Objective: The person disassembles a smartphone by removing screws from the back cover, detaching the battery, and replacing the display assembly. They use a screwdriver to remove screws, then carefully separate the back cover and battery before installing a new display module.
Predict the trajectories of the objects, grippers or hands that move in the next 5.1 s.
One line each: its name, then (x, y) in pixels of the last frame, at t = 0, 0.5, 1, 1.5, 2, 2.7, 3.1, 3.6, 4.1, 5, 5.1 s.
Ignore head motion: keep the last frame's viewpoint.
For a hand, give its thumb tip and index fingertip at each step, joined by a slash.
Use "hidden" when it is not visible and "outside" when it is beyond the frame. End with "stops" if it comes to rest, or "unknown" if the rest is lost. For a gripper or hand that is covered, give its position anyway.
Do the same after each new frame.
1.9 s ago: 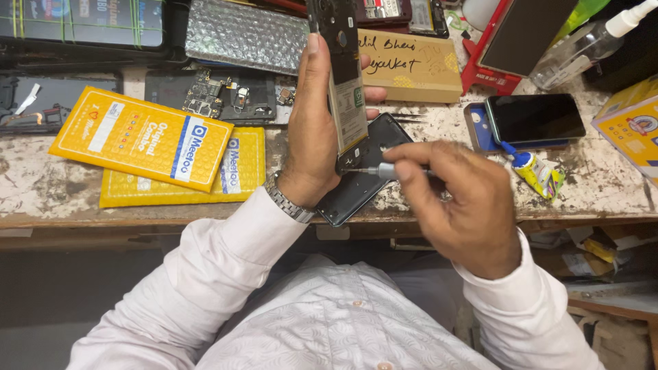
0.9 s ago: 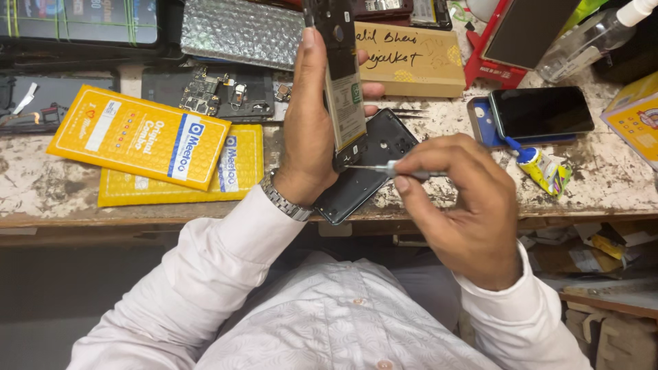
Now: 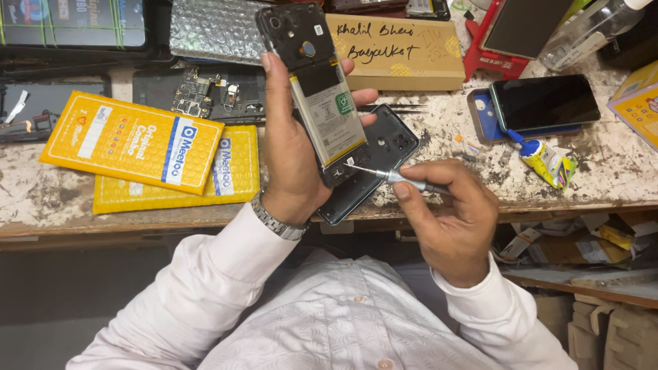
opened smartphone with exposed battery: (318, 92) (318, 102) (336, 140) (314, 122) (319, 118) (314, 114) (314, 113) (313, 112) (320, 111) (312, 111) (324, 128)
silver precision screwdriver: (403, 180) (445, 156) (416, 164) (426, 195) (415, 186) (401, 178) (404, 172) (407, 170) (405, 167) (414, 167) (416, 167)
small black speaker cover plate: (344, 166) (338, 178) (332, 217) (330, 196) (334, 192) (328, 187) (330, 185) (330, 184) (334, 185) (323, 186) (326, 205)
left hand: (260, 59)/(334, 51) (264, 66)/(341, 59) (296, 90)/(361, 106) (257, 80)/(337, 80) (264, 80)/(342, 77) (259, 73)/(333, 74) (259, 71)/(335, 73) (261, 77)/(335, 72) (267, 72)/(340, 73) (265, 70)/(333, 72) (281, 82)/(345, 88)
right hand: (399, 184)/(410, 171) (440, 158)/(457, 147) (404, 167)/(420, 156) (418, 199)/(436, 184) (407, 189)/(424, 177) (403, 199)/(399, 188) (392, 175)/(402, 162) (397, 167)/(408, 160) (398, 168)/(403, 158) (414, 173)/(414, 160) (414, 172)/(414, 161)

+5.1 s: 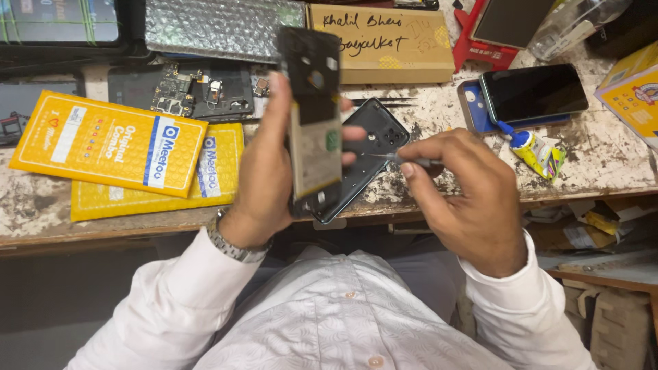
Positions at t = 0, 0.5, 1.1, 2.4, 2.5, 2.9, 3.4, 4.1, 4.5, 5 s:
opened smartphone with exposed battery: (314, 121) (324, 119) (314, 79) (308, 67) (303, 65) (293, 66) (297, 73) (268, 62) (278, 70) (301, 95)
silver precision screwdriver: (408, 160) (440, 166) (371, 186) (428, 172) (431, 170) (424, 173) (419, 160) (453, 171) (430, 153) (409, 146)
small black speaker cover plate: (318, 200) (329, 197) (337, 153) (347, 157) (347, 156) (342, 150) (347, 156) (368, 160) stops
left hand: (267, 73)/(334, 79) (277, 69)/(345, 80) (262, 46)/(315, 35) (227, 50)/(335, 22) (219, 54)/(327, 22) (210, 60)/(316, 24) (215, 73)/(332, 40) (192, 75)/(291, 14) (197, 76)/(299, 28) (252, 158)/(316, 56)
right hand: (407, 166)/(406, 154) (436, 165)/(455, 150) (337, 174)/(339, 160) (371, 164)/(384, 134) (373, 162)/(383, 132) (370, 164)/(377, 130) (368, 163)/(374, 142) (395, 156)/(412, 138) (378, 145)/(385, 130) (359, 145)/(365, 140)

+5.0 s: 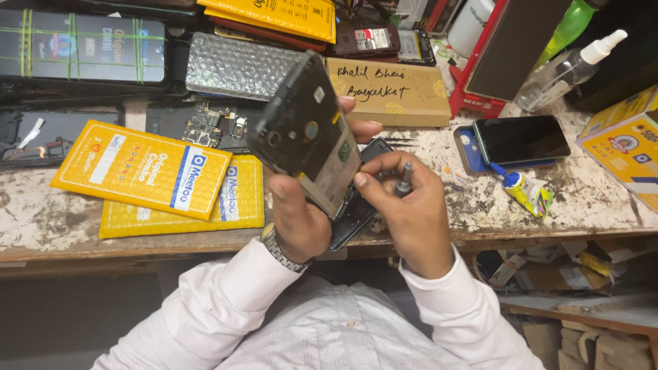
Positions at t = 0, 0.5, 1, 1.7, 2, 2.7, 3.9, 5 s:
opened smartphone with exposed battery: (314, 136) (317, 136) (332, 170) (321, 203) (323, 204) (325, 205) (326, 204) (332, 206)
silver precision screwdriver: (405, 180) (437, 175) (422, 142) (410, 187) (406, 189) (409, 181) (411, 177) (397, 189)
left hand: (272, 188)/(325, 104) (259, 109)/(357, 99) (288, 126)/(372, 144) (285, 145)/(352, 155) (287, 145)/(354, 156) (293, 146)/(359, 155) (292, 143)/(360, 157) (305, 151)/(364, 167)
right hand: (360, 179)/(366, 175) (389, 161)/(390, 147) (404, 147)/(389, 150) (409, 196)/(428, 180) (402, 197)/(419, 183) (403, 195)/(413, 161) (411, 184)/(419, 169) (391, 202)/(400, 170)

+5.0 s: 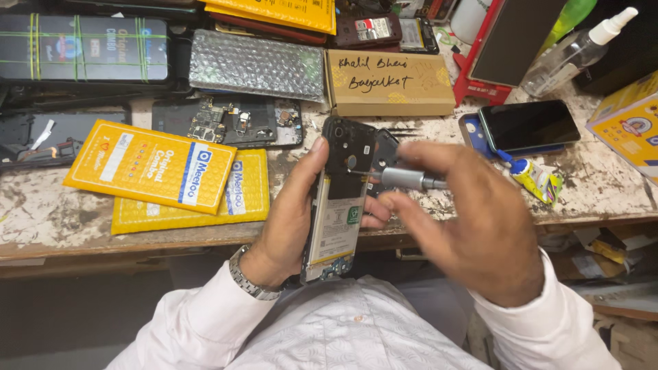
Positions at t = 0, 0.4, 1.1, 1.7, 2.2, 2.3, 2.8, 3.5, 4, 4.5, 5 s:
silver precision screwdriver: (406, 179) (399, 181) (420, 166) (402, 177) (380, 184) (381, 184) (388, 181) (394, 171) (397, 166) (392, 171) (391, 171)
left hand: (312, 145)/(371, 159) (306, 139)/(368, 151) (301, 136)/(369, 152) (311, 136)/(377, 154) (314, 138)/(376, 157) (314, 138)/(376, 159) (316, 138)/(379, 159) (323, 134)/(384, 153) (324, 133)/(385, 150) stops
right hand: (400, 193)/(408, 159) (399, 187)/(407, 152) (420, 176)/(425, 164) (406, 185)/(415, 172) (378, 190)/(391, 172) (384, 187)/(396, 171) (391, 184)/(401, 170) (387, 180)/(396, 155) (389, 179)/(397, 145) (392, 180)/(396, 158) (393, 181)/(397, 158)

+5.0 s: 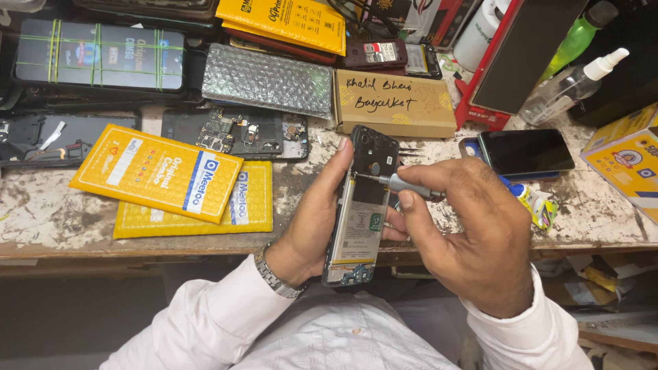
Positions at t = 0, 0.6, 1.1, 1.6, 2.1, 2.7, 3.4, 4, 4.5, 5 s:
silver precision screwdriver: (404, 185) (408, 186) (412, 184) (422, 184) (416, 187) (423, 180) (423, 180) (425, 178) (427, 175) (438, 171)
right hand: (405, 195)/(410, 174) (410, 188)/(415, 171) (418, 191)/(426, 160) (409, 196)/(426, 162) (410, 192)/(419, 176) (412, 191)/(428, 159) (420, 185)/(431, 151) (434, 193)/(439, 181) (430, 188)/(440, 175) (446, 181)/(457, 171)

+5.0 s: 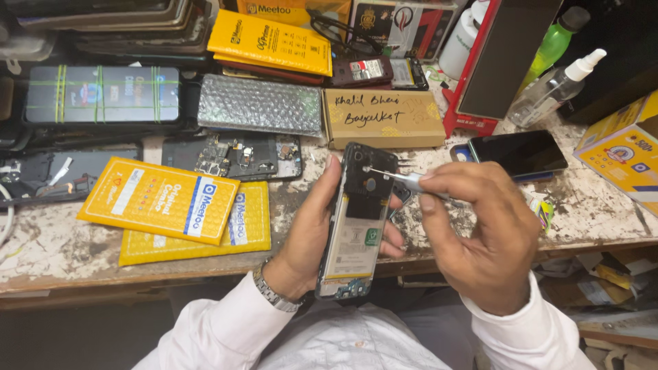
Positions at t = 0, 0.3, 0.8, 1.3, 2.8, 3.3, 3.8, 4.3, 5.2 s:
opened smartphone with exposed battery: (358, 220) (363, 230) (366, 232) (369, 229) (361, 227) (359, 226) (360, 226) (361, 227) (357, 224)
silver precision screwdriver: (416, 182) (430, 175) (423, 177) (434, 179) (426, 177) (421, 192) (425, 188) (420, 185) (424, 179)
left hand: (327, 161)/(390, 180) (337, 172)/(399, 189) (342, 174)/(398, 190) (348, 176)/(400, 195) (337, 173)/(391, 191) (330, 167)/(395, 191) (331, 169)/(395, 193) (334, 172)/(393, 191) (327, 170)/(386, 185)
right hand: (426, 191)/(433, 181) (436, 187)/(447, 174) (428, 188)/(437, 174) (423, 187)/(440, 163) (432, 187)/(439, 173) (427, 203)/(434, 190) (428, 198)/(437, 184) (423, 188)/(429, 175) (419, 186)/(434, 156)

